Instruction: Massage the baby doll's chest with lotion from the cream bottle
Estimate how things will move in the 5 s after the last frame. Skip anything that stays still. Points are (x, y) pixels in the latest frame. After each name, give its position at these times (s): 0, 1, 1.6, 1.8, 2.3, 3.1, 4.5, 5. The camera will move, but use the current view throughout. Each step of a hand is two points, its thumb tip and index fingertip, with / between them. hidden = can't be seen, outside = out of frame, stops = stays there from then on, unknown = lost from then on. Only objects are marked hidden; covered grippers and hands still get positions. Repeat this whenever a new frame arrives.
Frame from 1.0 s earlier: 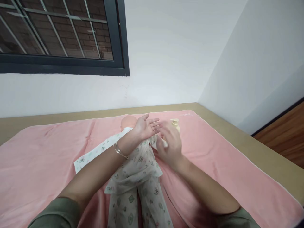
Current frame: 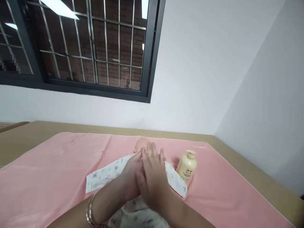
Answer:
left hand: (146, 148)/(162, 156) (136, 153)/(137, 145) (135, 157)/(135, 150) (136, 158)/(137, 152) (136, 158)/(138, 152) (139, 160)/(140, 153) (138, 162)/(139, 154) (137, 161)/(135, 151)
right hand: (141, 168)/(144, 145) (144, 154)/(143, 142) (136, 178)/(138, 159) (141, 176)/(135, 169) (146, 176)/(140, 170) (149, 159)/(148, 149) (145, 160)/(148, 152) (145, 164)/(148, 155)

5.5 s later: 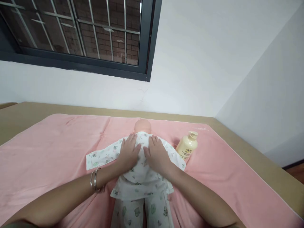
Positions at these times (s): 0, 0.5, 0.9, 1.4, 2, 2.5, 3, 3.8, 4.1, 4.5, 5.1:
left hand: (138, 145)/(138, 135) (138, 145)/(142, 139) (139, 145)/(142, 140) (138, 143)/(136, 133) (139, 142)/(141, 136) (139, 143)/(140, 136) (138, 141)/(140, 135) (139, 143)/(140, 133) (140, 147)/(140, 136) (140, 147)/(140, 136) (141, 144)/(143, 136)
right hand: (145, 146)/(148, 137) (148, 140)/(150, 134) (149, 137)/(150, 135) (145, 145)/(147, 136) (147, 141)/(150, 134) (147, 142)/(149, 135) (144, 148)/(145, 138) (143, 150)/(145, 140) (147, 140)/(149, 134) (145, 140)/(147, 134) (148, 137)/(149, 136)

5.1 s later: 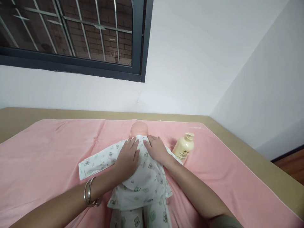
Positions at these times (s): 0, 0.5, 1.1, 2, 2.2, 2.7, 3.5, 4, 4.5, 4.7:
left hand: (137, 148)/(139, 139) (130, 146)/(131, 135) (130, 146)/(128, 134) (167, 127)/(176, 131) (170, 126)/(177, 131) (163, 141)/(172, 148) (146, 147)/(153, 143) (125, 128)/(150, 131) (139, 142)/(166, 145) (131, 140)/(147, 135)
right hand: (144, 140)/(146, 139) (138, 152)/(136, 140) (133, 159)/(133, 145) (193, 132)/(189, 124) (192, 139)/(186, 132) (182, 136)/(185, 124) (125, 184)/(123, 152) (138, 184)/(127, 165) (126, 194)/(140, 149) (118, 208)/(132, 160)

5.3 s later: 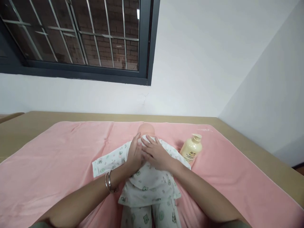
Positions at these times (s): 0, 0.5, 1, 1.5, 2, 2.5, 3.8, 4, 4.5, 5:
left hand: (139, 141)/(140, 133) (138, 143)/(139, 135) (137, 143)/(140, 136) (138, 144)/(140, 136) (144, 146)/(145, 140) (142, 144)/(143, 138) (145, 151)/(144, 141) (142, 142)/(143, 139) (141, 142)/(141, 137) (142, 147)/(142, 139)
right hand: (144, 152)/(138, 144) (144, 150)/(144, 140) (146, 149)/(151, 138) (147, 150)/(151, 139) (146, 146)/(148, 135) (148, 147)/(146, 141) (153, 140)/(153, 136) (147, 152)/(150, 142) (147, 153)/(148, 143) (149, 145)/(152, 136)

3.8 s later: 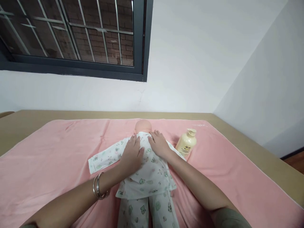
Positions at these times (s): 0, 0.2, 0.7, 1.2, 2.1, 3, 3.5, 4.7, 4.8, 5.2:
left hand: (142, 147)/(141, 137) (139, 138)/(139, 135) (138, 138)/(138, 133) (138, 143)/(139, 135) (140, 142)/(138, 133) (141, 142)/(139, 133) (141, 143)/(140, 134) (145, 151)/(145, 140) (143, 144)/(141, 135) (145, 149)/(143, 139)
right hand: (150, 136)/(149, 133) (144, 148)/(147, 138) (143, 149)/(145, 139) (145, 141)/(148, 132) (146, 146)/(148, 140) (145, 145)/(150, 136) (147, 138)/(151, 131) (150, 138)/(150, 132) (148, 142)/(149, 135) (150, 138)/(150, 132)

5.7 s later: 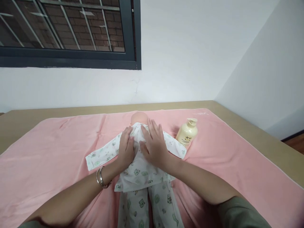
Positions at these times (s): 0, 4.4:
left hand: (131, 137)/(132, 127) (159, 124)/(166, 127)
right hand: (141, 142)/(140, 127) (224, 123)/(209, 117)

